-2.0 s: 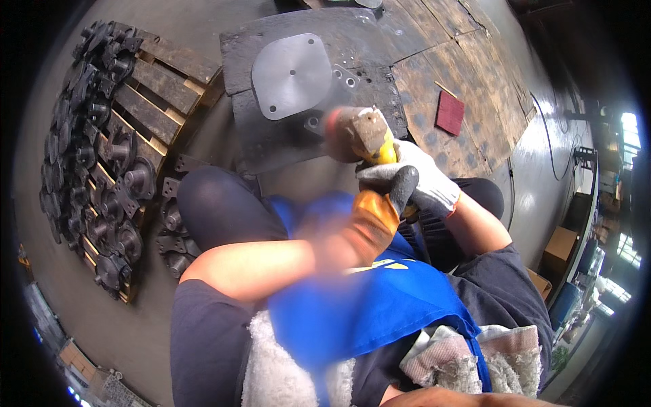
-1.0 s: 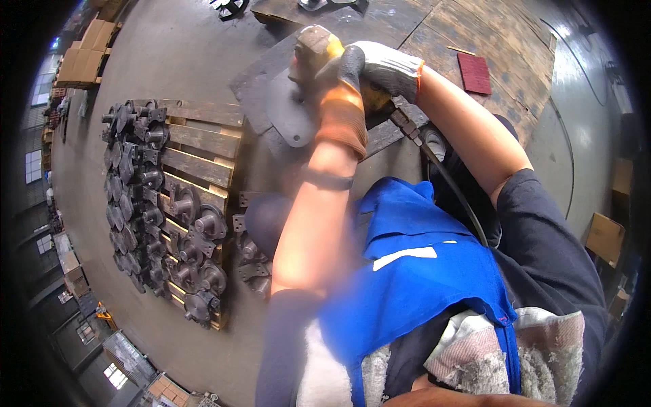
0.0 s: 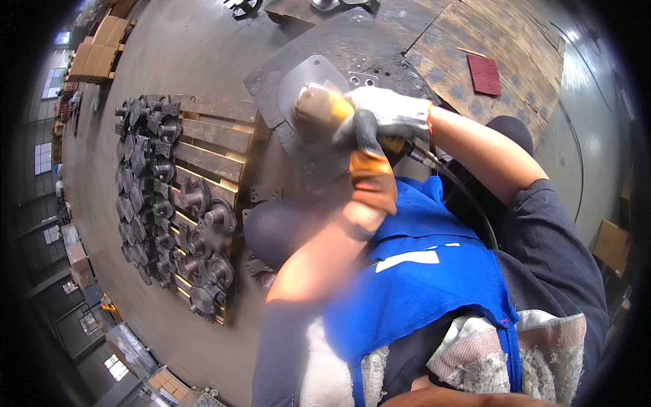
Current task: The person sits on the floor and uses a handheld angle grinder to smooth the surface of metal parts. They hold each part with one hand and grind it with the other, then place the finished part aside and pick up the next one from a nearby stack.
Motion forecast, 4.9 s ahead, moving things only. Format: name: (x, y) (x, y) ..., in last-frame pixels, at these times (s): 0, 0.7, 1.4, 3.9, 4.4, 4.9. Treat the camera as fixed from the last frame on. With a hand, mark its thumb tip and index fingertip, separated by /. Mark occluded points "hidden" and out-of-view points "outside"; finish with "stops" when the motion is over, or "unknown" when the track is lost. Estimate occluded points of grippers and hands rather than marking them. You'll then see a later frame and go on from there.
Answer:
yellow pneumatic angle grinder: (338, 112) (388, 90) (398, 57) hidden hidden (529, 86)
gray cast metal bracket with hub: (317, 86) (317, 86) (345, 104) (297, 111) (287, 111) (290, 109)
left hand: (385, 140)/(379, 122) (404, 117)/(398, 104) (310, 105)/(301, 94) (260, 79)/(253, 99) (255, 80)/(248, 101) (256, 80)/(247, 100)
right hand: (346, 138)/(348, 124) (381, 113)/(377, 109) (380, 70)/(385, 82) unknown

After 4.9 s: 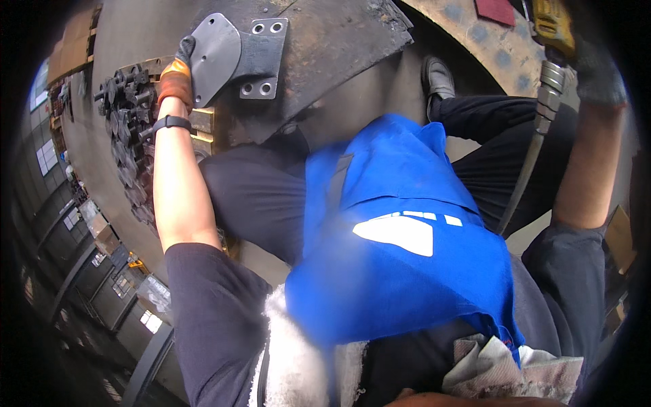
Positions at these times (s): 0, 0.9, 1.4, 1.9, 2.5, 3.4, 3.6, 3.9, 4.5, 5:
yellow pneumatic angle grinder: (550, 15) outside outside outside outside (343, 2) (343, 17) (335, 24) (309, 67) (317, 58)
gray cast metal bracket with hub: (234, 58) (226, 19) (272, 75) (275, 92) (274, 65) (257, 60) stops
left hand: (188, 41)/(192, 59) (211, 16)/(192, 13) (297, 126)/(293, 112) (290, 130)/(254, 125) (257, 83)/(241, 62) (387, 52)/(387, 8) (378, 50)/(375, 21) (374, 57)/(374, 34) (395, 109)/(375, 76) (391, 90)/(379, 75)

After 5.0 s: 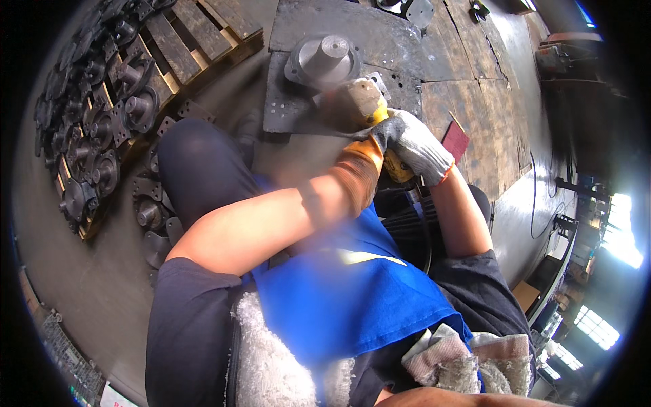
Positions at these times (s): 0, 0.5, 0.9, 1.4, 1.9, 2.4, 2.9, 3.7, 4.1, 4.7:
yellow pneumatic angle grinder: (375, 113) (426, 107) (419, 112) (382, 127) (389, 132) (422, 117) (412, 100) (379, 108) (393, 111) (380, 121)
left hand: (398, 163)/(395, 150) (437, 136)/(428, 134) (429, 134)/(424, 138) (395, 169)/(399, 162) (401, 159)/(401, 157) (409, 162)/(412, 144) (421, 109)/(416, 121) (399, 151)/(395, 145) (408, 159)/(407, 150) (388, 160)/(396, 150)
right hand: (368, 146)/(363, 127) (424, 120)/(417, 116) (419, 129)/(412, 125) (372, 154)/(367, 135) (382, 156)/(375, 138) (417, 132)/(413, 126) (409, 115)/(401, 110) (367, 139)/(364, 124) (382, 141)/(380, 125) (375, 147)/(371, 132)

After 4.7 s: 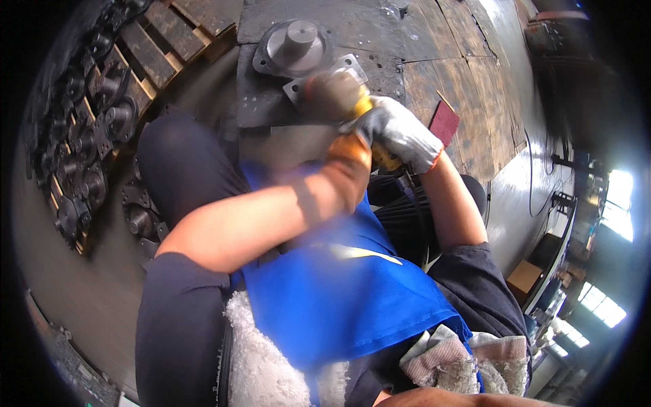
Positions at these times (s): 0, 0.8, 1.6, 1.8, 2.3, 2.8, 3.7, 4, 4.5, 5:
yellow pneumatic angle grinder: (358, 105) (398, 88) (404, 99) (403, 102) (385, 113) (352, 109) (370, 105) (357, 98) (370, 100) (389, 151)
left hand: (371, 145)/(379, 135) (417, 102)/(404, 106) (422, 124)/(412, 133) (429, 113)/(409, 127) (396, 139)/(391, 143) (365, 149)/(365, 143) (380, 138)/(378, 132) (362, 139)/(360, 132) (372, 144)/(368, 136) (395, 181)/(396, 173)
right hand: (353, 133)/(349, 117) (391, 106)/(385, 101) (399, 117)/(389, 115) (397, 120)/(390, 119) (377, 131)/(371, 120) (345, 140)/(341, 122) (353, 136)/(348, 122) (342, 120)/(338, 111) (350, 135)/(347, 118) (374, 165)/(373, 152)

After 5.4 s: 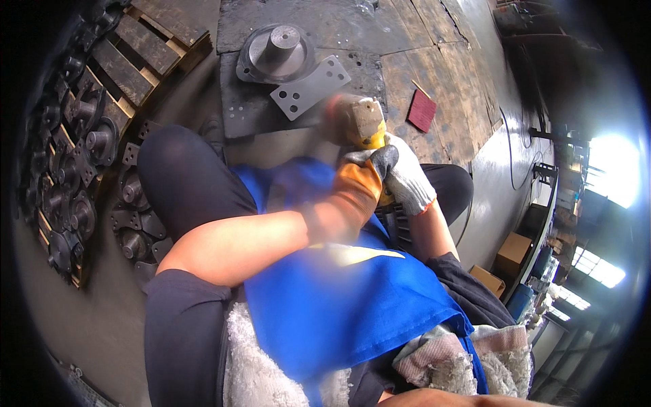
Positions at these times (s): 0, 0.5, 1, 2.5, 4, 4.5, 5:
yellow pneumatic angle grinder: (372, 136) (351, 125) (401, 107) (343, 96) (376, 86) (453, 107) (455, 114)
gray cast metal bracket with hub: (288, 68) (288, 68) (288, 68) (288, 68) (288, 68) (298, 68) (266, 57)
left hand: (383, 166)/(383, 159) (370, 168)/(371, 163) (403, 151)/(399, 133) (340, 136)/(335, 132) (377, 121)/(373, 109) (334, 42)/(310, 12) (266, 44)/(253, 33)
right hand: (358, 152)/(356, 142) (342, 144)/(336, 135) (390, 124)/(385, 114) (333, 125)/(328, 110) (370, 108)/(362, 105) (459, 93)/(441, 84) (467, 100)/(449, 85)

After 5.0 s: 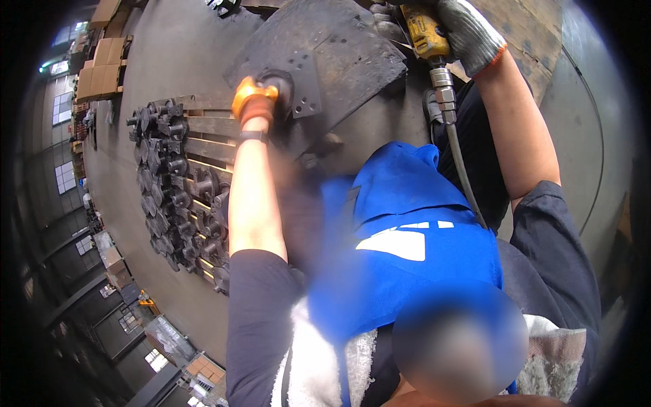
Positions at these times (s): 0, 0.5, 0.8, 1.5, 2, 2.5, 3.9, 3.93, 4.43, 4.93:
yellow pneumatic angle grinder: (419, 20) (387, 30) (375, 58) (359, 88) (351, 86) (342, 84) (371, 112) (370, 112) (364, 82) (364, 92)
gray cast metal bracket with hub: (285, 90) (303, 94) stops
left hand: (272, 86)/(259, 85) (306, 102)/(299, 110) (378, 121)/(394, 114) (397, 116)/(394, 94) (382, 98)/(388, 94) (386, 95)/(390, 91) (408, 131)/(407, 120) (407, 131)/(404, 120) (406, 99)/(396, 100) (382, 108)/(386, 102)
right hand: outside/(386, 0) (372, 16)/(359, 20) (377, 80)/(360, 71) (359, 126)/(350, 110) (338, 116)/(338, 110) (319, 120)/(323, 118) (352, 142)/(347, 130) (352, 144)/(346, 130) (362, 109)/(357, 99) (368, 117)/(367, 118)

